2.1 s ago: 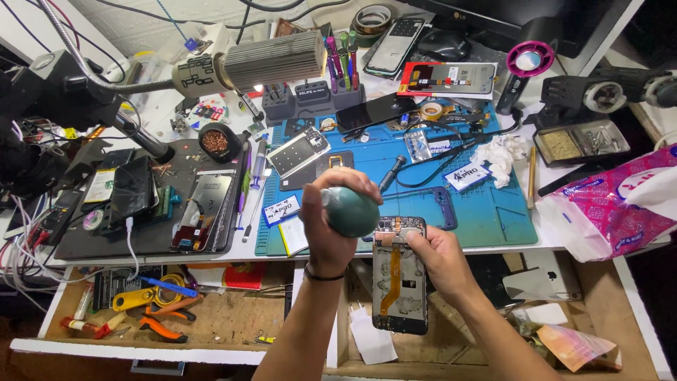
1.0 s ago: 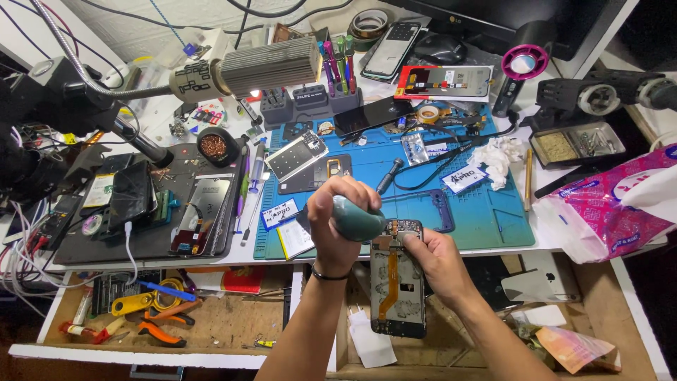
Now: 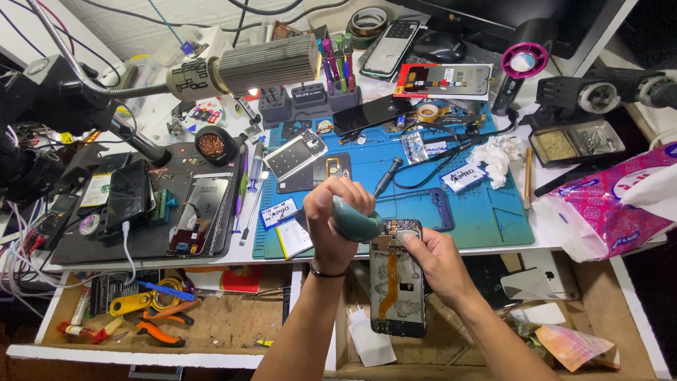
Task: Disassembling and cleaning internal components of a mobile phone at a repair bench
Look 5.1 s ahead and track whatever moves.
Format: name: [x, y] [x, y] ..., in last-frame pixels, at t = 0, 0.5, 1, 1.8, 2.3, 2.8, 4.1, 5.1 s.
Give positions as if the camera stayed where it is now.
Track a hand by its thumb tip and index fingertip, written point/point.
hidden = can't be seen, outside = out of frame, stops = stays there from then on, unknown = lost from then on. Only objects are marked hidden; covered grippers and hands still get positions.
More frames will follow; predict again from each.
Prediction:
green rubber air blower bulb: [354, 220] [350, 223] [359, 225] [357, 228] [369, 228] [286, 311] [266, 310] [266, 310]
opened phone chassis with orange flex cable: [398, 277] [398, 278] [398, 278] [398, 279] [398, 280] [418, 250] [430, 219] [412, 221]
left hand: [326, 191]/[353, 214] [319, 192]/[344, 216] [333, 195]/[351, 218] [329, 200]/[357, 210] [343, 201]/[368, 214] [311, 308]/[294, 311] [432, 264]/[404, 183] [386, 219]/[386, 217]
right hand: [408, 238]/[408, 256] [406, 240]/[406, 258] [406, 239]/[407, 258] [403, 239]/[403, 259] [399, 241]/[402, 262] [443, 216]/[447, 236] [455, 214]/[452, 201] [435, 224]/[419, 214]

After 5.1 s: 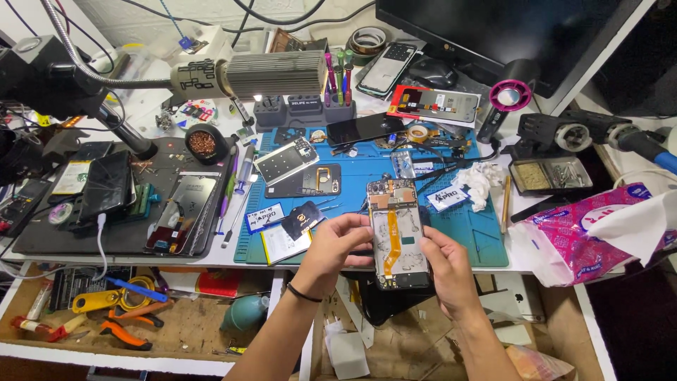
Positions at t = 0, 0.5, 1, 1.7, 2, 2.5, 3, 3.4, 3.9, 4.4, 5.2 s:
opened phone chassis with orange flex cable: [398, 234] [404, 236] [416, 237] [434, 222] [437, 217] [440, 215] [443, 214] [443, 215] [476, 205] [478, 222] [456, 248]
silver-backed replacement phone screen: [438, 104] [438, 104] [438, 104] [439, 102] [442, 101] [441, 102] [440, 103] [441, 103] [426, 99] [400, 176] [360, 227]
left hand: [373, 230]/[374, 228] [386, 234]/[384, 235] [401, 241]/[398, 240] [415, 131]/[429, 92] [416, 119]/[441, 79] [416, 119]/[443, 74] [414, 127]/[440, 80] [416, 128]/[430, 92] [408, 129]/[405, 88] [371, 215]/[368, 171] [339, 265]/[329, 225]
right hand: [419, 239]/[405, 228] [401, 253]/[442, 196] [393, 267]/[428, 208] [406, 250]/[451, 201] [409, 246]/[456, 200] [411, 244]/[460, 200] [413, 244]/[461, 199] [412, 244]/[462, 200] [442, 231]/[509, 193] [453, 247]/[499, 199] [441, 268]/[472, 224]

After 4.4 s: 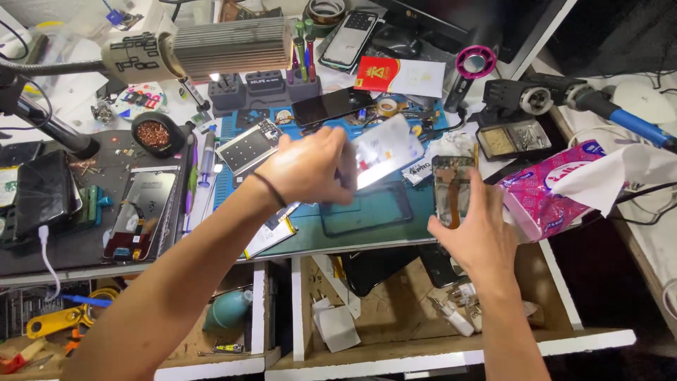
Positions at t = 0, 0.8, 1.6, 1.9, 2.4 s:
opened phone chassis with orange flex cable: [454, 195] [434, 222] [434, 221] [433, 228] [433, 228]
silver-backed replacement phone screen: [374, 156] [339, 212] [340, 220] [346, 219] [360, 222]
left hand: [348, 199]/[340, 153] [321, 253]/[306, 214] [326, 262]/[310, 222] [334, 262]/[316, 223] [344, 267]/[325, 227]
right hand: [430, 221]/[470, 169] [421, 242]/[446, 196] [415, 238]/[451, 193] [416, 229]/[421, 214] [371, 242]/[374, 273]

